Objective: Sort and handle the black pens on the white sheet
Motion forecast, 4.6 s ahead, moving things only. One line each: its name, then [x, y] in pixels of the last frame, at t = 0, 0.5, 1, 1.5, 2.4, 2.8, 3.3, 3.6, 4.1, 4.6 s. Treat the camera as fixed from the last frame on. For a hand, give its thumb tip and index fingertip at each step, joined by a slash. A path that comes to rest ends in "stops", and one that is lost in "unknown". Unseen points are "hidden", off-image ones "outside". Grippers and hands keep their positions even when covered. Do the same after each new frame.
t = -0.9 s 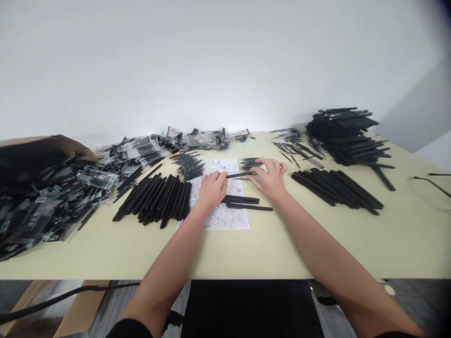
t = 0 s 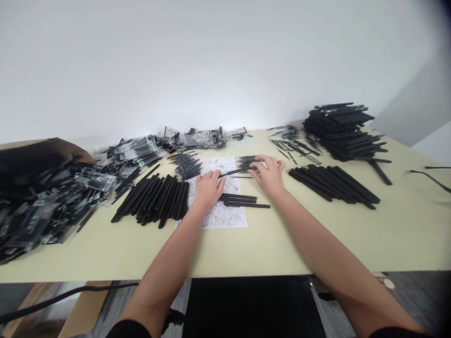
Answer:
slim black pen: [230, 173] [212, 175] [204, 168] hidden hidden hidden hidden hidden hidden hidden
left hand: [223, 178]/[220, 176] [217, 175]/[209, 179] [204, 171]/[204, 169] [187, 170]/[185, 174] [189, 174]/[184, 176] [182, 176]/[178, 176] [205, 179]/[208, 178] [215, 183]/[218, 182] stops

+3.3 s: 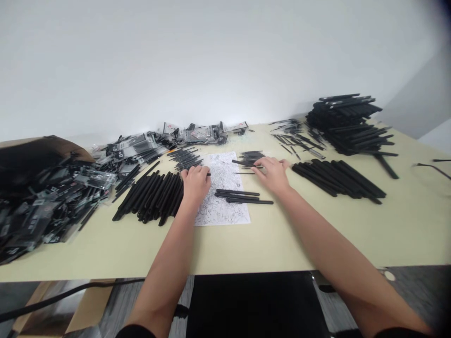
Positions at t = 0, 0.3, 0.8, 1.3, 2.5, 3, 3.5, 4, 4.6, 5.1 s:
black pen barrel: [245, 163] [243, 171] [241, 168] [238, 167] [233, 168] [231, 169] [231, 169] [241, 160] [248, 161] [246, 167]
thin pen refill: [244, 173] [244, 173] [244, 173] [244, 173] [235, 175] [233, 177] [234, 178] [223, 171] [216, 169] [220, 171]
black pen tip section: [208, 175] [216, 178] [216, 176] [217, 176] [219, 176] [220, 178] [225, 180] [216, 173] [211, 171] [215, 174]
left hand: [206, 176]/[209, 175] [217, 180]/[219, 178] [218, 177]/[219, 174] [219, 178]/[221, 175] [221, 177]/[223, 177] [222, 178]/[224, 178] [232, 182]/[228, 180] [223, 173]/[220, 175] [215, 172]/[214, 172] [219, 174]/[217, 174]
right hand: [254, 167]/[255, 167] [252, 171]/[253, 171] [250, 170]/[252, 169] [246, 171]/[250, 169] [242, 172]/[246, 170] [240, 173]/[245, 171] [239, 174]/[244, 171] [250, 165]/[253, 164] [260, 164]/[261, 162] [257, 166]/[258, 164]

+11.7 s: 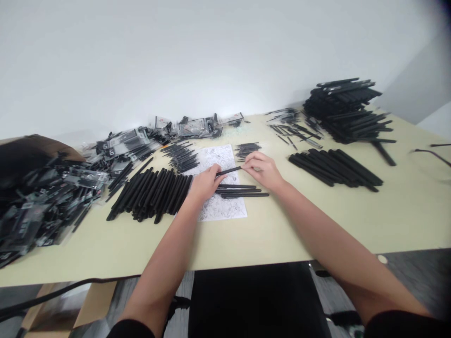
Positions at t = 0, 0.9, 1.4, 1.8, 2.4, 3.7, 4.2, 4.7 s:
right hand: [244, 167]/[242, 171] [243, 168]/[244, 166] [241, 170]/[243, 168] [240, 170]/[243, 168] [241, 168]/[243, 170] [238, 168]/[247, 174] [239, 168]/[251, 177] [239, 167]/[251, 177]

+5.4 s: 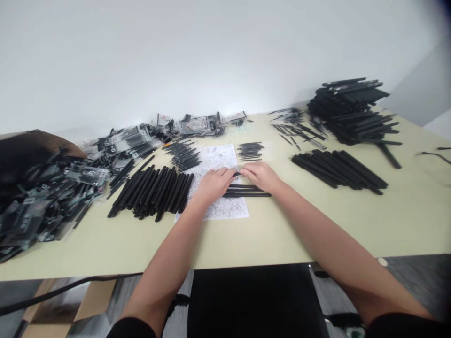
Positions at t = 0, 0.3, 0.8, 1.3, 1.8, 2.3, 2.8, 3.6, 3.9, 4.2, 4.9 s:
long black pen: [238, 187] [238, 187] [238, 187] [238, 187] [235, 185] [235, 184] [235, 180] [233, 175] stops
left hand: [235, 179]/[234, 174] [211, 173]/[220, 155] [185, 173]/[184, 168] [183, 172]/[183, 169] [197, 170]/[201, 166] [228, 181]/[230, 180] [230, 179]/[229, 181] [231, 178]/[229, 174] stops
right hand: [239, 171]/[244, 178] [239, 172]/[242, 175] [238, 174]/[243, 177] [237, 183]/[241, 183] [237, 185]/[238, 187] [236, 179]/[237, 182] [236, 183]/[237, 182] [237, 175]/[238, 177] stops

